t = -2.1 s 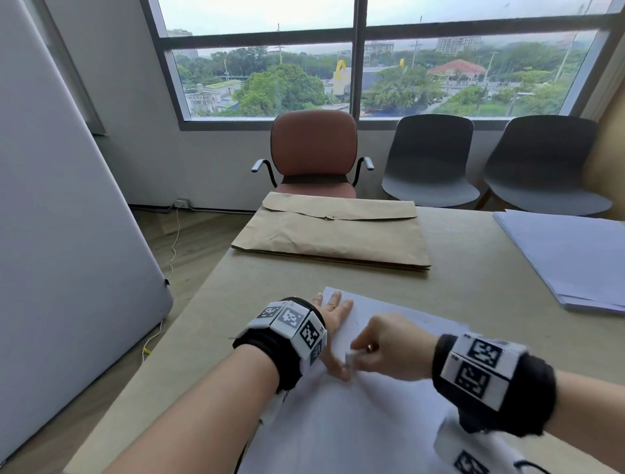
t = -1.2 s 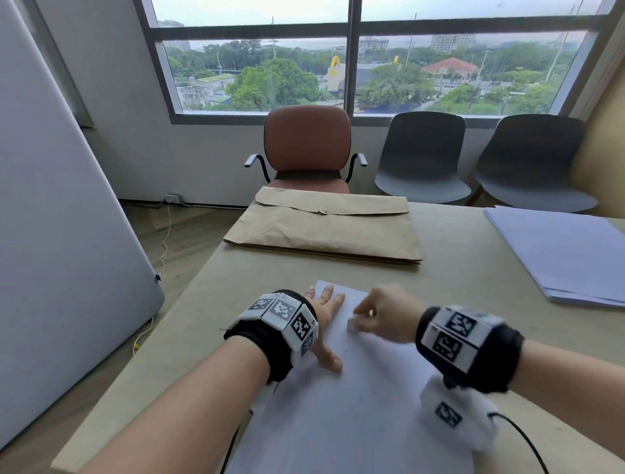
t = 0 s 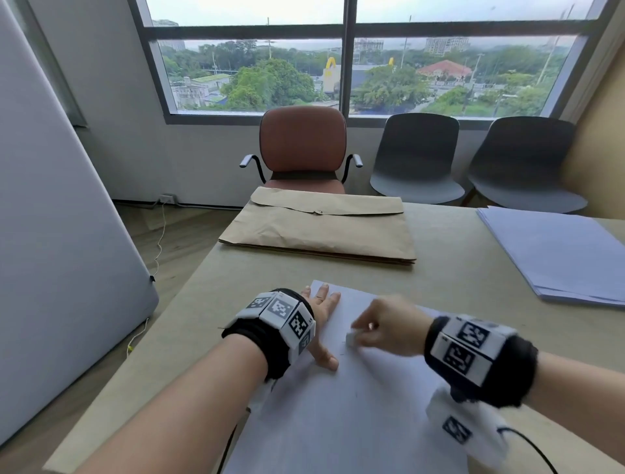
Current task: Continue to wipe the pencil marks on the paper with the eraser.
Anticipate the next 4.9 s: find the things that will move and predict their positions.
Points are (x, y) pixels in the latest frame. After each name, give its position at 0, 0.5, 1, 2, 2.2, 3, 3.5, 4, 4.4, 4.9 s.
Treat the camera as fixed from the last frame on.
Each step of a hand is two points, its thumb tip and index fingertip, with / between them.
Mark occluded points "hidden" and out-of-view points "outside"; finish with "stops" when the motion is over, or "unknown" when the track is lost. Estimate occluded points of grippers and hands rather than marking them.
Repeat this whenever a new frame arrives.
small white eraser: (351, 339) (348, 316) (377, 331) (358, 310) (362, 349) (346, 343) (362, 320) (366, 326) (370, 322) (354, 327)
left hand: (333, 367)/(336, 290) (333, 366)/(336, 290) (328, 368)/(340, 293) (362, 367)/(351, 287) (362, 368)/(348, 288) (360, 372)/(350, 288) (361, 375)/(357, 291) (361, 375)/(357, 291) (361, 375)/(357, 291) (362, 374)/(351, 286)
right hand: (348, 335)/(358, 349) (344, 313)/(345, 314) (371, 328)/(371, 336) (361, 304)/(352, 312) (363, 343)/(361, 349) (346, 340)/(349, 347) (359, 315)/(372, 322) (364, 322)/(386, 336) (368, 318)/(393, 330) (355, 326)/(381, 335)

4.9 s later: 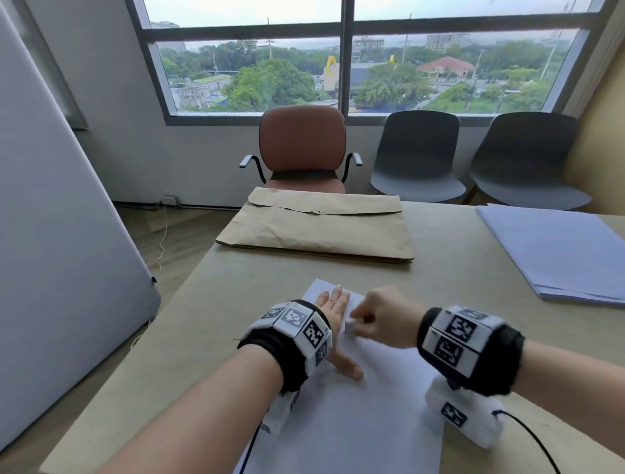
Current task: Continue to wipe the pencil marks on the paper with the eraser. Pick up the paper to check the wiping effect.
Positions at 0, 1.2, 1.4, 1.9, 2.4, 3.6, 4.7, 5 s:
white paper sheet: (356, 387) (356, 387) (356, 387) (356, 387) (336, 405) (429, 289) (481, 238) (451, 237)
small white eraser: (349, 327) (330, 361) (345, 320) (340, 323) (401, 331) hidden (565, 235) (617, 179)
left hand: (357, 374)/(346, 286) (321, 384)/(339, 294) (321, 384)/(338, 294) (321, 385)/(338, 294) (313, 306)/(302, 314) (338, 204)/(342, 198) (360, 215)/(372, 207) (346, 213)/(372, 191)
right hand: (350, 326)/(376, 335) (333, 355)/(350, 369) (345, 316)/(366, 327) (342, 316)/(361, 329) (400, 314)/(402, 342) (484, 244)/(466, 239) (517, 219)/(496, 230) (539, 208)/(525, 171)

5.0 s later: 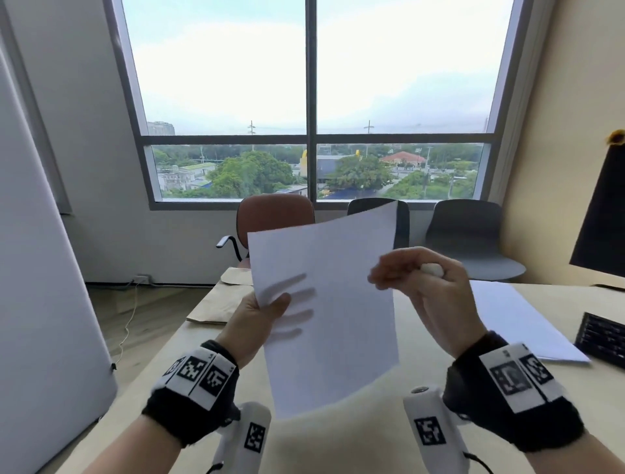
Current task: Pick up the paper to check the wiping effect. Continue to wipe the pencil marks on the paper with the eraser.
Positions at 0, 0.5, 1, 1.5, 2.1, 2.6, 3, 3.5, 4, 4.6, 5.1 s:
white paper sheet: (330, 308) (334, 317) (329, 314) (311, 326) (269, 332) (236, 387) (205, 427) (205, 430) (212, 431) stops
small white eraser: (432, 270) (353, 366) (346, 358) (411, 283) (402, 362) (370, 359) (329, 389) hidden hidden hidden hidden
left hand: (290, 292)/(306, 276) (287, 296)/(310, 281) (286, 292)/(303, 283) (260, 294)/(271, 285) (211, 320)/(227, 292) (185, 336)/(197, 337) (174, 374)/(179, 363) (195, 381)/(189, 320) (252, 472)/(277, 384) stops
right hand: (403, 287)/(382, 266) (357, 369)/(339, 388) (349, 374)/(328, 390) (387, 312)/(386, 297) (396, 378)/(394, 382) (368, 359)/(353, 358) (326, 394)/(314, 384) (285, 423)/(259, 411) (296, 438)/(258, 450) (296, 427)/(257, 439) (303, 437)/(253, 438)

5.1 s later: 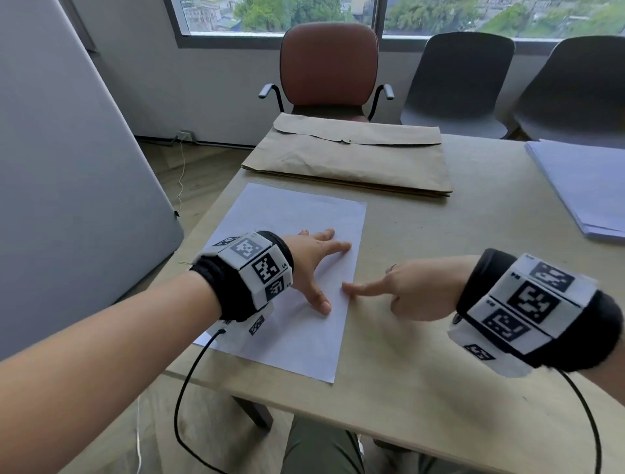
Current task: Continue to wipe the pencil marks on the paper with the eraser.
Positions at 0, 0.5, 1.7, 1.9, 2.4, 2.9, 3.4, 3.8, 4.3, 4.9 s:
white paper sheet: (288, 274) (281, 282) (253, 288) (263, 289) (270, 292) (258, 291) stops
small white eraser: hidden (459, 207) (487, 224) (481, 192) (443, 222) (299, 265) (291, 291) (293, 298) (296, 270) (442, 225)
left hand: (327, 314)/(350, 240) (289, 251)/(249, 201) (203, 240)/(190, 218) (209, 232)/(196, 210) (235, 236)/(216, 200) (289, 312)/(310, 239) (287, 313)/(309, 239) (286, 314)/(308, 240) (285, 316)/(311, 243) (268, 243)/(263, 190)
right hand: (388, 292)/(330, 286) (455, 214)/(448, 210) (393, 242)/(388, 250) (441, 221)/(419, 212) (441, 227)/(456, 226) (304, 267)/(316, 277) (302, 286)/(323, 294) (303, 296)/(323, 302) (302, 270)/(313, 280) (436, 227)/(447, 232)

